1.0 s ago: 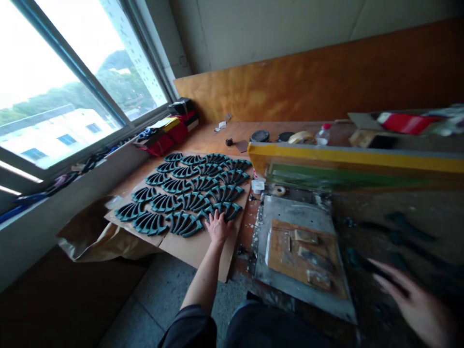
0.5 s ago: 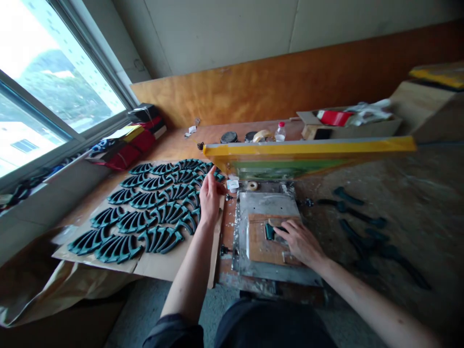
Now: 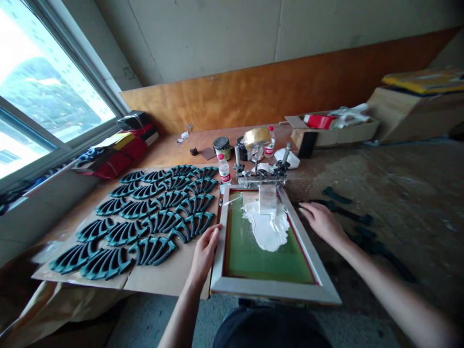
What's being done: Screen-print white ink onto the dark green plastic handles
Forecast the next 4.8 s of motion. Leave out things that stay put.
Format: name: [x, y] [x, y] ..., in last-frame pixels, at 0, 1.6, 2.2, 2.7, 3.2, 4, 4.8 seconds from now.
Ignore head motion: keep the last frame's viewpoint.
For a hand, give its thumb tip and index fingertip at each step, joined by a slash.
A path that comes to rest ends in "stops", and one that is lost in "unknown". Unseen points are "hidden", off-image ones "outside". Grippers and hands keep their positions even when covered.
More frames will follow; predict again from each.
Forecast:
screen-printing frame with green mesh: [268, 242] [277, 166] [265, 164] [265, 164] [265, 164] [269, 238] [263, 241]
small ink squeegee: [268, 198] [268, 198] [268, 198] [268, 198] [268, 198] [268, 198] [272, 235]
dark green plastic handle: hidden [276, 237] [206, 246] hidden hidden hidden [196, 261]
dark green plastic handle: hidden hidden hidden [322, 229] [272, 236] hidden hidden
left hand: [218, 229]/[221, 225] [202, 177]/[214, 178] [215, 246]/[215, 256] unknown
right hand: [295, 212]/[291, 206] [282, 221]/[288, 222] [314, 240]/[306, 241] [321, 243]/[318, 232] [272, 244]/[265, 236] [294, 213]/[293, 211] [283, 239]/[279, 246]

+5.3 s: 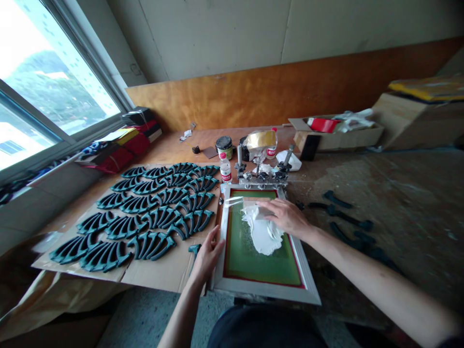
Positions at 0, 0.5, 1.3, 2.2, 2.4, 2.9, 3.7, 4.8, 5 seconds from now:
screen-printing frame with green mesh: [262, 242] [284, 165] [294, 164] [268, 240] [262, 241] [262, 240] [286, 198] [285, 163] [285, 163]
small ink squeegee: [252, 209] hidden hidden [259, 200] [259, 200] [266, 235] [264, 171] hidden hidden
dark green plastic handle: hidden [271, 234] [183, 262] [190, 260] stops
dark green plastic handle: [343, 236] [343, 236] [345, 237] hidden hidden hidden [271, 236] [198, 262] [182, 268]
dark green plastic handle: [386, 259] [386, 259] [386, 259] [386, 259] [386, 259] [386, 259] hidden [377, 250] [279, 234]
left hand: [224, 238]/[219, 228] [204, 172]/[216, 173] [188, 267]/[184, 268] [214, 221]/[221, 221] [225, 240]/[219, 227] [225, 240]/[220, 230] [203, 183]/[216, 187] unknown
right hand: [266, 218]/[259, 206] [277, 228]/[284, 230] [345, 234]/[338, 231] unknown

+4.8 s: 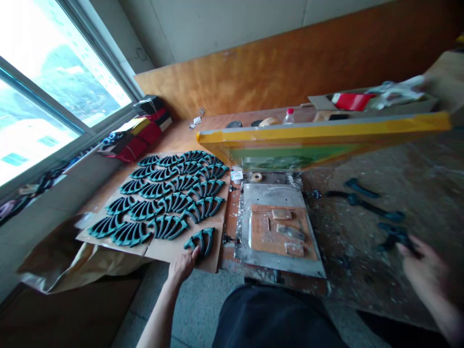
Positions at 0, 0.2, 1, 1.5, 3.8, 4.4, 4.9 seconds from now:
screen-printing frame with green mesh: [308, 145] [308, 145] [272, 227] [272, 224] [310, 145] [276, 227] [272, 225]
small ink squeegee: hidden hidden [275, 193] [277, 219] hidden [276, 186] [281, 231]
dark green plastic handle: [207, 244] [194, 247] stops
dark green plastic handle: [406, 243] [292, 222] hidden hidden [188, 251] stops
dark green plastic handle: [389, 237] [389, 237] [389, 237] [389, 237] [281, 224] hidden hidden
right hand: [396, 244]/[382, 229] [317, 225]/[307, 217] [282, 195]/[280, 183] [290, 225]/[283, 228] [290, 224]/[279, 219] [309, 199]/[307, 194] [289, 227]/[283, 232]

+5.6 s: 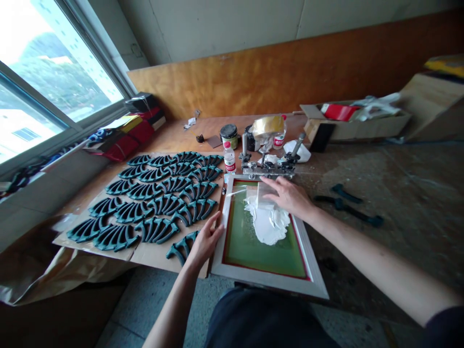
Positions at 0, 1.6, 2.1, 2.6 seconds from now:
screen-printing frame with green mesh: [265, 232] [243, 161] stops
right hand: [269, 193]/[264, 176] [249, 245]/[246, 238] [218, 256]/[215, 248] [215, 262]/[214, 260]

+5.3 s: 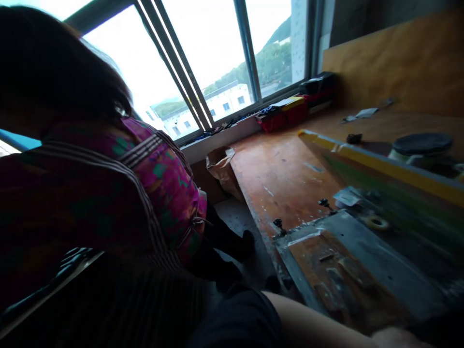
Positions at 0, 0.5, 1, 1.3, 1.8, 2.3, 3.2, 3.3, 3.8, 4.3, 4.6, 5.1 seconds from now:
screen-printing frame with green mesh: [395, 184] [395, 184] [395, 184] [395, 184] [395, 184] [369, 287] [337, 275] [336, 274] [332, 269] [427, 256] outside outside
small ink squeegee: hidden hidden hidden hidden hidden [410, 230] [324, 257] [322, 262] [329, 235] [400, 194] hidden hidden
dark green plastic handle: hidden hidden [416, 334] [341, 269] [335, 266] hidden hidden hidden hidden [345, 272] [346, 269] [292, 203]

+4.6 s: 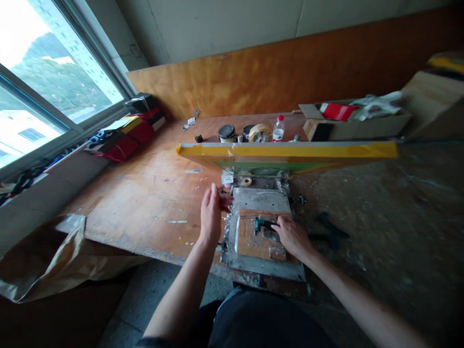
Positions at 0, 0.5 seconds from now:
dark green plastic handle: [267, 225] [211, 218]
left hand: [222, 189]/[232, 193] [221, 217]/[223, 221]
right hand: [273, 224]/[276, 228] [311, 235]/[298, 231]

